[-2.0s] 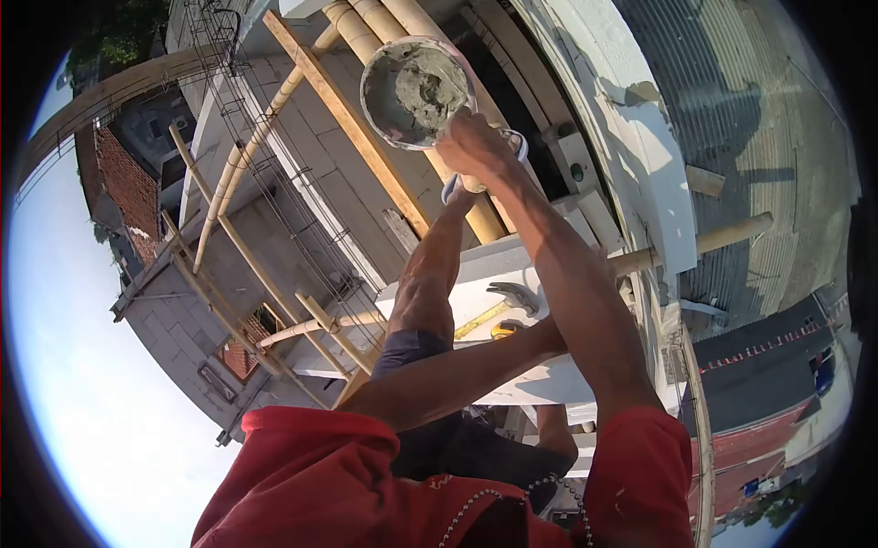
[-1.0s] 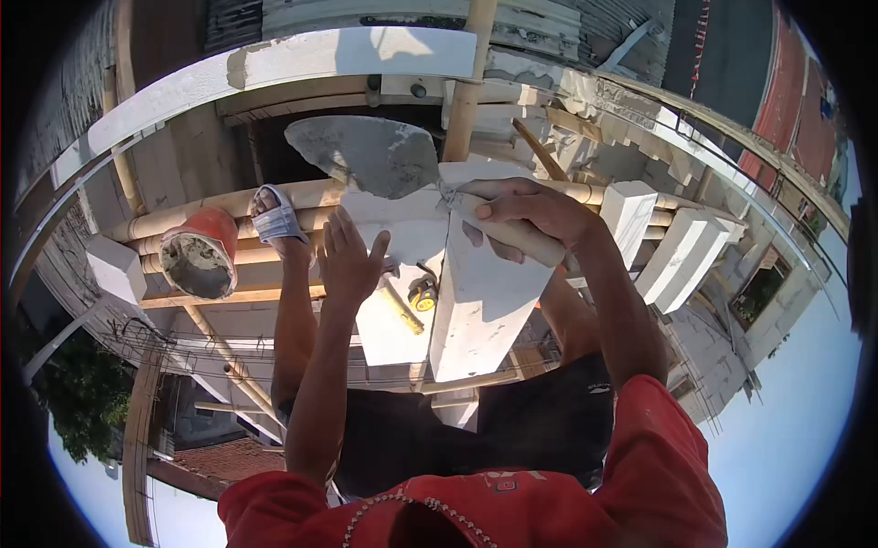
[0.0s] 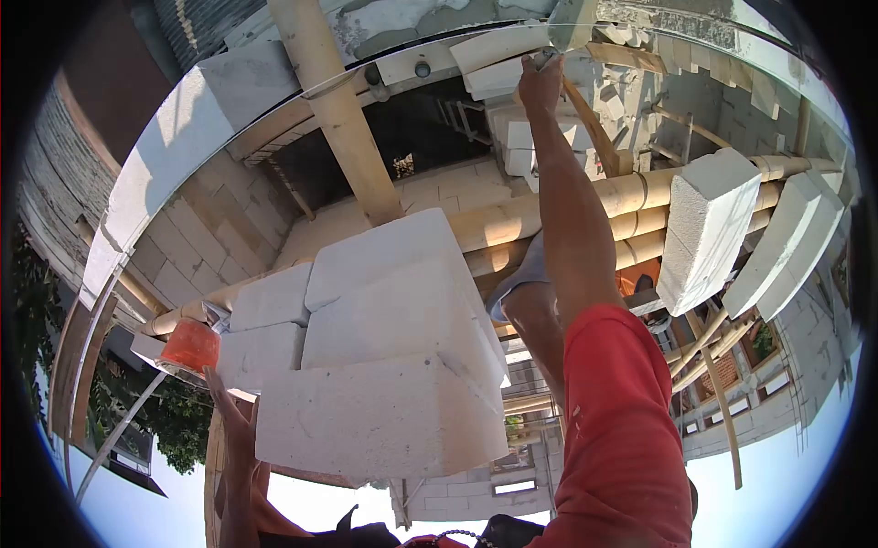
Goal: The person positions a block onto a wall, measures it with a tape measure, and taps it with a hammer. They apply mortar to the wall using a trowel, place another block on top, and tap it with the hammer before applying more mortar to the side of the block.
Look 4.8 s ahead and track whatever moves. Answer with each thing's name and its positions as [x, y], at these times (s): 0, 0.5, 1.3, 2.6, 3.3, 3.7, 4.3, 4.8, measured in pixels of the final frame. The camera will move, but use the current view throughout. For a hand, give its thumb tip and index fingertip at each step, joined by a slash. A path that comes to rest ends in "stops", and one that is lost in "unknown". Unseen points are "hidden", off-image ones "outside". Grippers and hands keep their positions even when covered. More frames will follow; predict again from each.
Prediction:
mortar trowel with wooden handle: [546, 58] [535, 77] outside hidden hidden hidden hidden hidden
white rectangular concrete block: [707, 226] [707, 226] [707, 226] [707, 226] [694, 250] [693, 254] [665, 259] [681, 245]
right hand: [526, 56]/[556, 49] [494, 115]/[515, 105] outside [662, 466]/[643, 446] [702, 307]/[688, 299] [699, 301]/[682, 294] [694, 294]/[693, 295] [710, 297]/[725, 289]

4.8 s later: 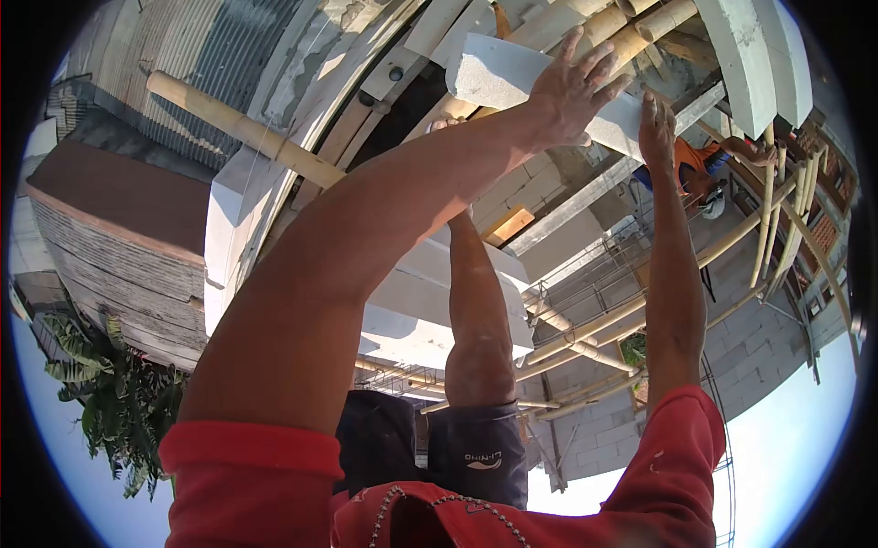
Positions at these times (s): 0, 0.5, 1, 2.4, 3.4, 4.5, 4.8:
white rectangular concrete block: [538, 85] [531, 96] [390, 153] [245, 101] [283, 60] [284, 48] [289, 49]
left hand: [589, 124]/[626, 82] [572, 122]/[618, 92] [389, 186]/[406, 81] [243, 96]/[200, 51] [288, 75]/[252, 33] stops
right hand: [641, 111]/[650, 92] [431, 346]/[428, 318] [387, 371]/[392, 354] [394, 359]/[399, 341] [398, 339]/[403, 319] [390, 334]/[396, 312] [392, 330]/[400, 306]

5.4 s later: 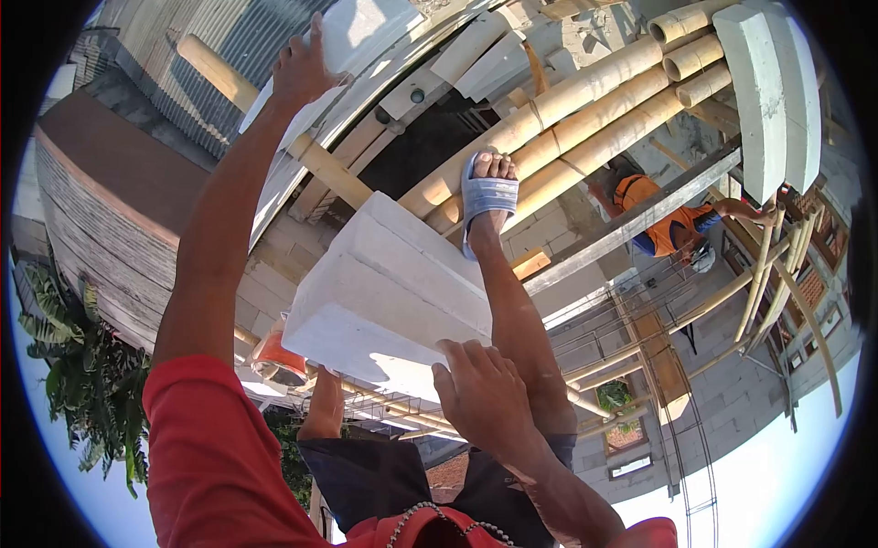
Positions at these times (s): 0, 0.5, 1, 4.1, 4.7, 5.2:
white rectangular concrete block: [343, 49] [307, 88] [326, 73] hidden [337, 64] [343, 63]
left hand: [346, 74]/[317, 15] [260, 104]/[237, 97] [275, 101]/[261, 105] unknown

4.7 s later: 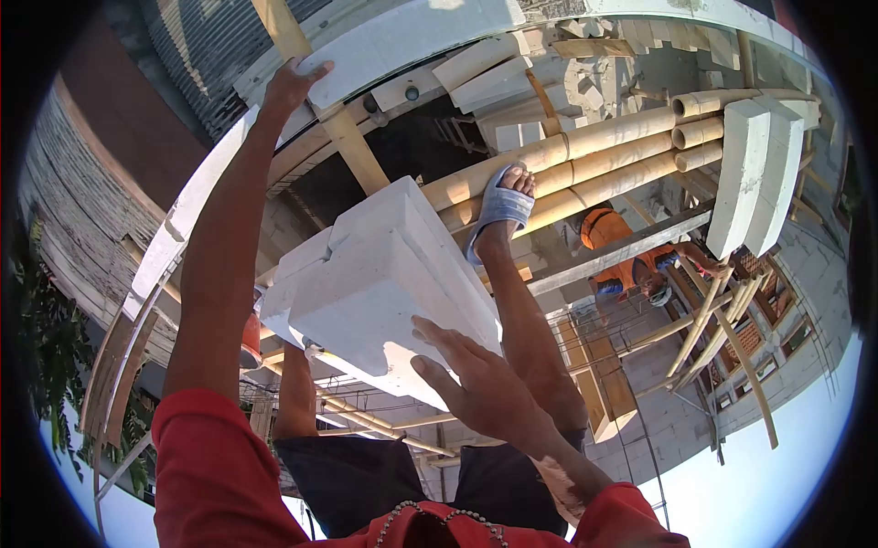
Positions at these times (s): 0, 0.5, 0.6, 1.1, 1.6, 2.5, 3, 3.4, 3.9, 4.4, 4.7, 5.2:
white rectangular concrete block: [407, 38] [414, 39] [410, 39] [409, 40] [409, 40] [409, 40] [402, 44] [382, 62] [378, 53] [400, 56] [390, 63] [393, 63]
claw hammer with yellow handle: hidden [327, 362] [327, 362] [327, 362] [327, 355] [289, 386] [477, 184] [521, 217] [504, 180] [464, 52] [492, 51] [477, 64]
left hand: [334, 65]/[308, 59] [334, 62]/[314, 46] [334, 63]/[310, 45] [198, 340]/[205, 333] [302, 351]/[293, 342] [247, 356]/[257, 364] [303, 81]/[285, 51] [340, 77]/[331, 36] [343, 75]/[332, 33] [335, 81]/[324, 42] stops
right hand: [420, 368]/[428, 321] [409, 332]/[416, 304] [410, 327]/[418, 307] [415, 311]/[443, 302] [346, 388]/[349, 364] [314, 423]/[325, 407] [458, 276]/[467, 268] [520, 281]/[520, 264] [519, 247]/[524, 222] [485, 93]/[490, 61] [490, 96]/[501, 64] [491, 108]/[499, 81]

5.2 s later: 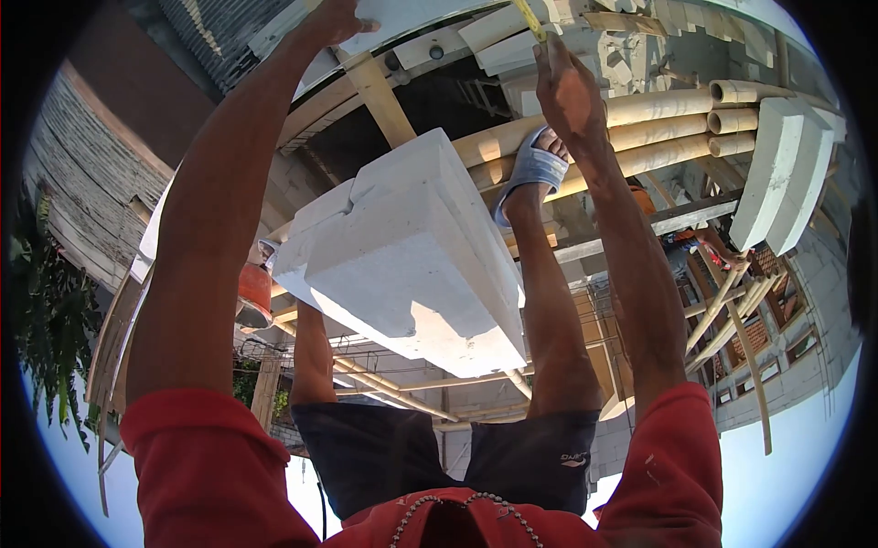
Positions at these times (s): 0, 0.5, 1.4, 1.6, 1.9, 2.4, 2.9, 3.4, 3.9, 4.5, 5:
white rectangular concrete block: [425, 14] [436, 5] [405, 27] [399, 32] outside [435, 4] outside outside [452, 0] [434, 11] [403, 22]
claw hammer with yellow handle: [527, 15] [527, 8] [521, 26] [520, 30] [504, 18] [507, 19] outside [556, 1] [525, 3] [500, 10] [566, 60]

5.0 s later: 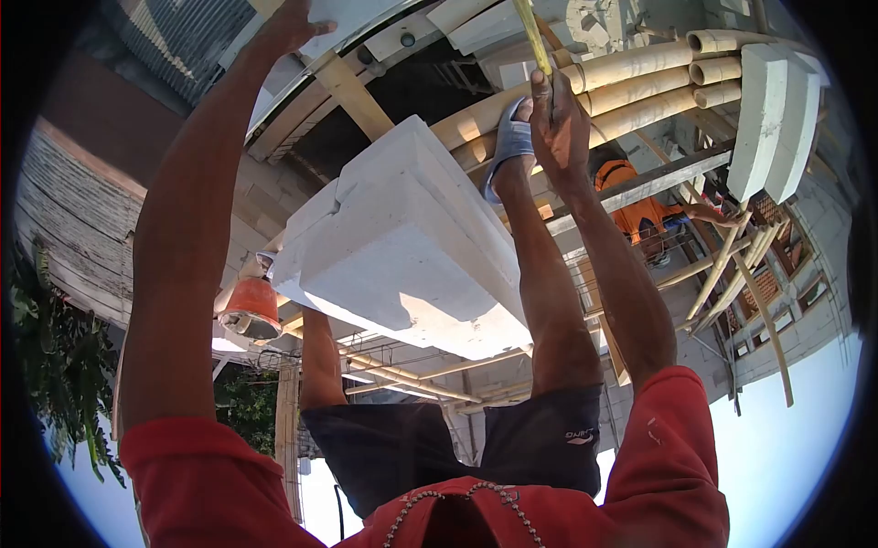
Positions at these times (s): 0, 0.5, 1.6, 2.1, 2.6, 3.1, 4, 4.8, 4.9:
mortar trowel with wooden handle: hidden hidden hidden [201, 366] [229, 346] [222, 375] [215, 368] [226, 369] [222, 366]
claw hammer with yellow handle: [530, 27] [626, 112] [564, 135] hidden hidden hidden hidden hidden hidden
left hand: [321, 26]/outside [346, 12]/outside [174, 128]/[166, 99] [220, 364]/[231, 350] [256, 361]/[269, 343] [231, 358]/[235, 336] [221, 370]/[220, 349] [215, 365]/[215, 341] [215, 363]/[214, 340]
right hand: [539, 84]/[543, 77] [587, 119]/[586, 127] [601, 119]/[626, 111] [236, 348]/[231, 339] [248, 333]/[251, 327] [201, 356]/[200, 362] [187, 367]/[186, 369] stops

